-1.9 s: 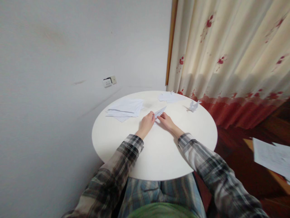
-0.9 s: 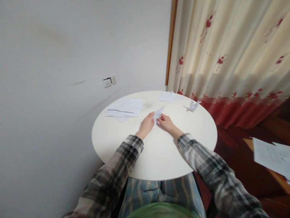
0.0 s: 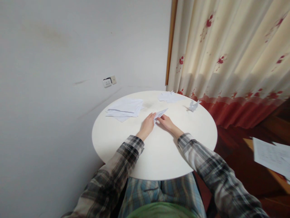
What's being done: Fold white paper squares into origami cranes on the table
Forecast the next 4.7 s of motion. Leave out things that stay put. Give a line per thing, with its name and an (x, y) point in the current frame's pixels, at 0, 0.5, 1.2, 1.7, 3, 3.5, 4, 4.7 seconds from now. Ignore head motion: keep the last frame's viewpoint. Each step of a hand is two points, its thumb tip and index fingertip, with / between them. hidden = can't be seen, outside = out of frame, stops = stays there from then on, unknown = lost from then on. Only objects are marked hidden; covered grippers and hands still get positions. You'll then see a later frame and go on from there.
right hand: (157, 118)/(156, 117) (158, 118)/(157, 117) (159, 117)/(159, 117) (160, 119)/(159, 119) (161, 117)/(162, 115) (162, 117)/(162, 115) stops

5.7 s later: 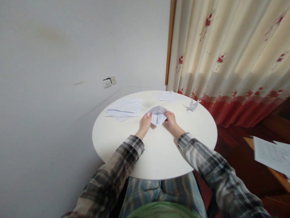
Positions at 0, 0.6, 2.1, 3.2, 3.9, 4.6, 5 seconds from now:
left hand: (151, 114)/(152, 113) (154, 116)/(157, 113) (144, 109)/(153, 108) (155, 112)/(158, 110) (155, 111)/(158, 110) (151, 116)/(153, 111) (154, 117)/(156, 114)
right hand: (165, 115)/(164, 115) (167, 114)/(164, 114) (170, 107)/(164, 110) (170, 107)/(166, 112) (169, 107)/(165, 112) (166, 109)/(164, 113) (162, 112)/(163, 112)

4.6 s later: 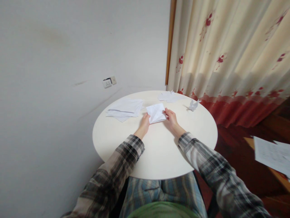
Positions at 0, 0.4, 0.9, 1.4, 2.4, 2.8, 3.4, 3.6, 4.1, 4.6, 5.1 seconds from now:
folded white paper square: (156, 113) (159, 117) (159, 117) (159, 117) (159, 117) (159, 119) (157, 122) (157, 122) (157, 121) (155, 118) (152, 115)
left hand: (151, 115)/(153, 111) (154, 116)/(156, 113) (157, 116)/(155, 115) (156, 116)/(155, 115) (157, 116)/(156, 115) (158, 117)/(157, 115) (154, 113)/(154, 115) (152, 111)/(154, 115) (158, 116)/(157, 115) (155, 115)/(153, 113) (150, 113)/(148, 111)

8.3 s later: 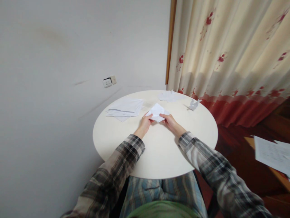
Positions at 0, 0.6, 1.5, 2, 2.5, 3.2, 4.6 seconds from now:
folded white paper square: (157, 113) (158, 113) (158, 115) (156, 112) (157, 112) (155, 112) (162, 109)
left hand: (154, 114)/(154, 110) (154, 116)/(154, 111) (151, 116)/(153, 114) (149, 116)/(149, 112) (150, 113)/(151, 112) (160, 118)/(158, 115) (157, 115)/(159, 116)
right hand: (160, 114)/(161, 114) (163, 114)/(163, 114) (165, 113)/(165, 114) (166, 113)/(163, 112) (166, 113)/(166, 113) (164, 113)/(163, 113) (170, 111)/(171, 112)

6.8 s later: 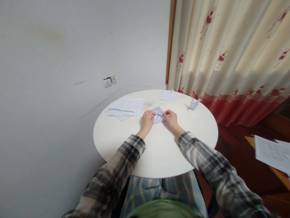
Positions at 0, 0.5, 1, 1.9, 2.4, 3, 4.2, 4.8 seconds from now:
left hand: (154, 117)/(156, 116) (162, 122)/(164, 121) (160, 122)/(161, 119) (157, 119)/(156, 111) (156, 119)/(155, 110) (157, 119)/(155, 110) (159, 121)/(159, 111) (164, 124)/(161, 112)

